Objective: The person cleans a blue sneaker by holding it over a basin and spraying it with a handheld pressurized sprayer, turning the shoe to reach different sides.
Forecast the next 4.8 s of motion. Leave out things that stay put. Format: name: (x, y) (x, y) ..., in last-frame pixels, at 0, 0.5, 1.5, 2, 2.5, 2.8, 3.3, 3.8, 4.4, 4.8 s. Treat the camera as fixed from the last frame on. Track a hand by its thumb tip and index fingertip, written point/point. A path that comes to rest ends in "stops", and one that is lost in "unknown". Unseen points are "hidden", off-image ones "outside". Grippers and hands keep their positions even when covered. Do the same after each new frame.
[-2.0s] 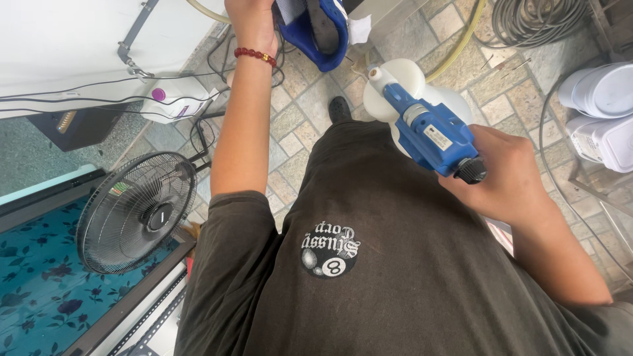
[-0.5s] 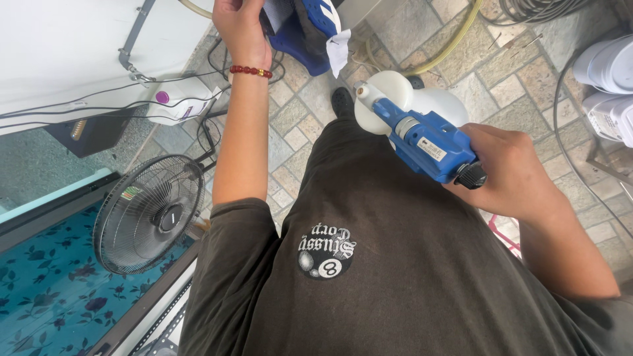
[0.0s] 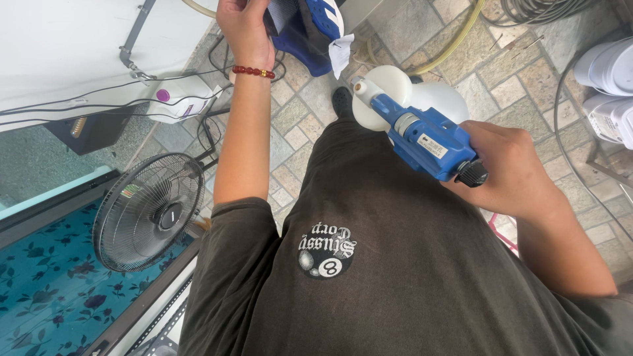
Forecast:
blue spray gun with white bottle: (422, 133) (422, 126) (424, 117) (426, 116) (426, 119) (428, 117) (428, 126) (426, 126) (428, 127) (431, 125)
right hand: (445, 175)/(458, 148) (446, 175)/(459, 149) (441, 165)/(450, 138) (443, 168)/(445, 135) (443, 171)/(446, 139) (445, 169)/(447, 138) (449, 177)/(464, 150) (446, 174)/(461, 148) (449, 175)/(460, 146) (450, 175)/(458, 141)

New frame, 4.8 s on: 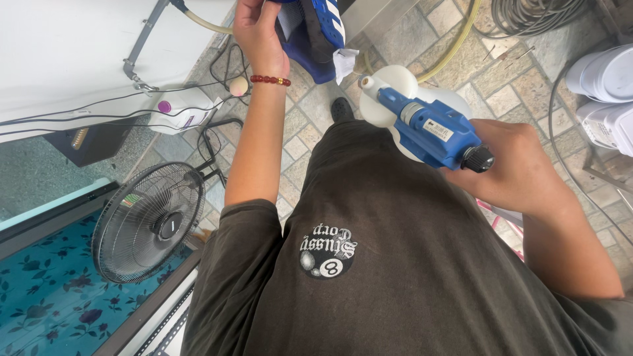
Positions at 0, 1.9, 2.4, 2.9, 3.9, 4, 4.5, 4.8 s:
blue sneaker with white stripes: (313, 35) hidden hidden hidden (308, 30) (311, 28) outside (308, 4)
blue spray gun with white bottle: (428, 124) (427, 133) (431, 117) (423, 116) (416, 108) (416, 106) (433, 94) (451, 76)
right hand: (449, 172)/(455, 138) (448, 172)/(456, 140) (449, 163)/(452, 137) (442, 161)/(448, 139) (434, 157)/(437, 128) (434, 156)/(439, 126) (446, 144)/(457, 121) (463, 123)/(475, 108)

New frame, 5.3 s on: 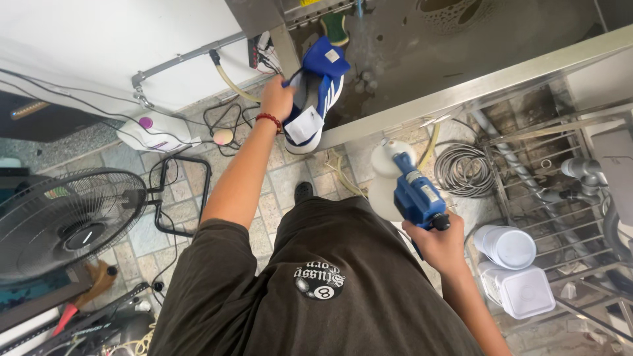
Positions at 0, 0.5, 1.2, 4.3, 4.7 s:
blue sneaker with white stripes: (315, 95) (295, 64) (283, 52) hidden (294, 70)
blue spray gun with white bottle: (411, 190) (425, 186) (388, 192) stops
left hand: (294, 89)/(287, 83) (265, 54)/(267, 51) (261, 15)/(261, 20) unknown
right hand: (407, 224)/(414, 218) (410, 218)/(417, 213) (372, 233)/(379, 218) stops

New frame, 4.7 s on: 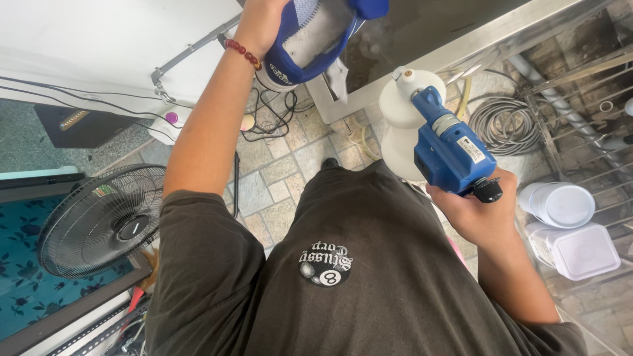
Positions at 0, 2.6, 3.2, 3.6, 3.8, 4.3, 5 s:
blue sneaker with white stripes: (316, 36) (332, 40) (360, 89) (369, 86) (364, 84) (350, 77) (380, 45)
blue spray gun with white bottle: (443, 143) (439, 153) (471, 180) (478, 185) (479, 186) (491, 176) (519, 201)
left hand: outside/(293, 2) outside (340, 76)/(338, 83) (342, 114)/(338, 87) (344, 117)/(339, 101) (355, 132)/(317, 109) (316, 68)/(329, 8)
right hand: (432, 188)/(439, 174) (437, 200)/(441, 185) (455, 215)/(465, 197) (461, 218)/(470, 199) (462, 218)/(470, 201) (471, 208)/(477, 197) (477, 232)/(495, 210)

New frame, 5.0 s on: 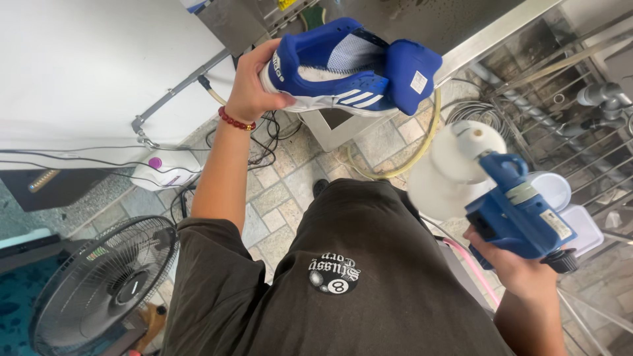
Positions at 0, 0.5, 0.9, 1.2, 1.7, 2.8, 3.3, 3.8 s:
blue sneaker with white stripes: (346, 71) (349, 60) (347, 67) (347, 73) (347, 80) (338, 92) (335, 85) (331, 77)
blue spray gun with white bottle: (502, 198) (462, 195) (470, 191) (474, 189) (505, 186) (450, 203) (455, 198) (456, 196)
left hand: (289, 100)/(294, 45) (302, 89)/(308, 30) (297, 93)/(301, 36) (296, 96)/(300, 36) (285, 91)/(289, 35) (278, 35)/(291, 36) unknown
right hand: (469, 234)/(481, 209) (451, 238)/(456, 210) (453, 235)/(466, 202) (451, 233)/(464, 202) (473, 226)/(485, 202) (447, 243)/(453, 224) (447, 238)/(453, 216) (446, 236)/(451, 214)

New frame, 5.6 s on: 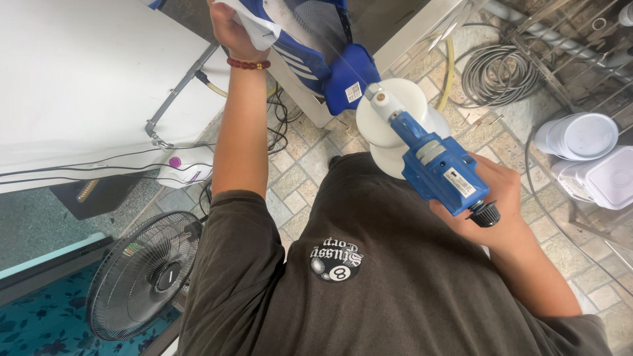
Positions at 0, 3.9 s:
blue spray gun with white bottle: (433, 160) (481, 160)
right hand: (435, 203)/(441, 168) (460, 190)/(469, 177)

